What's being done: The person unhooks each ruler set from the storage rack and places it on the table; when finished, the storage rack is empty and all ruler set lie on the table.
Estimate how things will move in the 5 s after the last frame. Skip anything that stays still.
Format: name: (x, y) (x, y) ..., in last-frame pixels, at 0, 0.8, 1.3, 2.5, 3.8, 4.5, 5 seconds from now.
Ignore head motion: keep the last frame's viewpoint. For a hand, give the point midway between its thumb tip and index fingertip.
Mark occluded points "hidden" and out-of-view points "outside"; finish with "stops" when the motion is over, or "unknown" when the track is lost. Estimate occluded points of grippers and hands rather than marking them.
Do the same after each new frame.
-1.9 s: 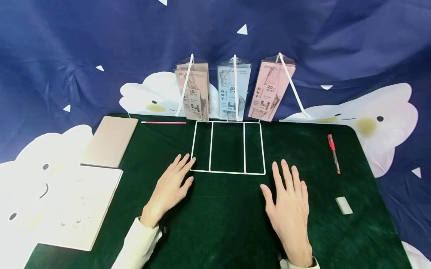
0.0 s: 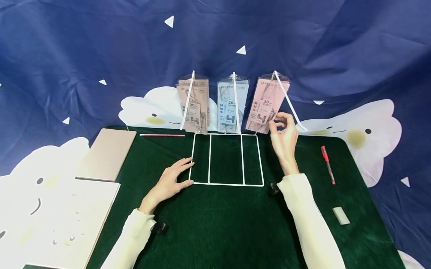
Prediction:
pink ruler set packet: (266, 105) (265, 111) (269, 126) (281, 156) (305, 172) (306, 167) (307, 167)
right hand: (279, 119) (274, 124) (280, 139) (294, 170) (321, 187) (324, 173) (326, 170)

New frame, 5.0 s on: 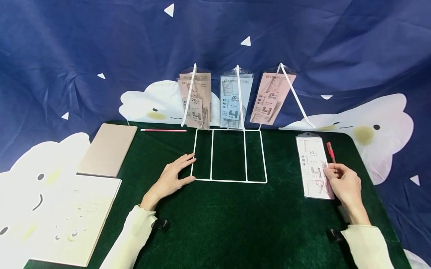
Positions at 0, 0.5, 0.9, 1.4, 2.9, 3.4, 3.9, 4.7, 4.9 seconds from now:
pink ruler set packet: (272, 98) (272, 98) (272, 98) (268, 98) (283, 127) (295, 145) (307, 168) (316, 174) (310, 171)
right hand: (331, 167) (328, 159) (302, 135) (277, 115) (287, 143) (296, 160) (305, 181) (315, 184) (313, 181)

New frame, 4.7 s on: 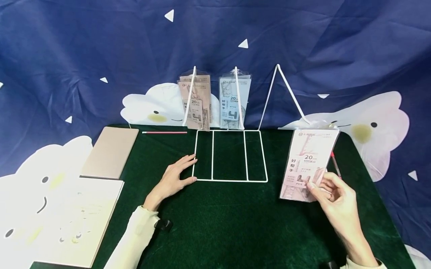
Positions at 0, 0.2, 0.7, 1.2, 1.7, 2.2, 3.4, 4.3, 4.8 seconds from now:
pink ruler set packet: (308, 164) (304, 163) (288, 159) (285, 162) (283, 164) (284, 160) stops
blue ruler set packet: (234, 102) (234, 102) (234, 102) (234, 102) (234, 102) (234, 102) (232, 104) (233, 125) (234, 141)
right hand: (314, 181) (312, 179) (301, 170) (298, 168) (298, 168) (290, 147) (243, 111) (246, 131) (248, 147)

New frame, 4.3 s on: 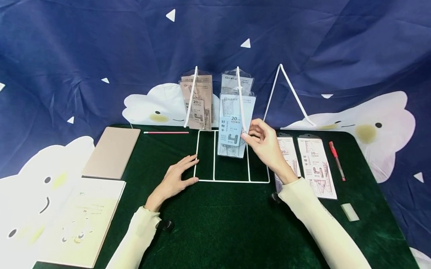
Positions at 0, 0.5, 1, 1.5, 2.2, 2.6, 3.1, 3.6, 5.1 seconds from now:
blue ruler set packet: (235, 126) (237, 142) (238, 156) (240, 168) (270, 188) (287, 207) (293, 211) (292, 211) (275, 213)
blue ruler set packet: (236, 84) (236, 84) (236, 84) (236, 84) (236, 84) (236, 84) (236, 84) (236, 84) (231, 101)
right hand: (249, 131) (250, 147) (252, 162) (255, 171) (288, 186) (299, 198) (298, 200) (293, 199) (245, 112)

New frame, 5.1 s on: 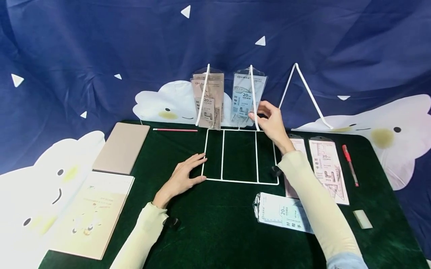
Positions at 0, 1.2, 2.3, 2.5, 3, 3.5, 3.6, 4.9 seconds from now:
blue ruler set packet: (247, 100) (249, 127) (255, 168) (252, 173) (232, 192) (222, 204) stops
right hand: (256, 111) (260, 140) (270, 182) (269, 186) (255, 197) (242, 201) (241, 201) (234, 196)

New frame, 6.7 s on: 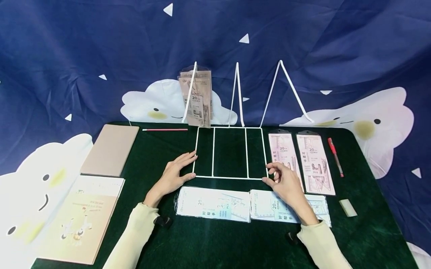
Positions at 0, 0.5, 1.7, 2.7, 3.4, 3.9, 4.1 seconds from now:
brown ruler set packet: (197, 100) (197, 100) (197, 102) (194, 112) (192, 128) (187, 142) (185, 147)
left hand: (201, 165) (198, 160) (196, 109) (194, 120) (191, 135) (186, 149) (184, 154)

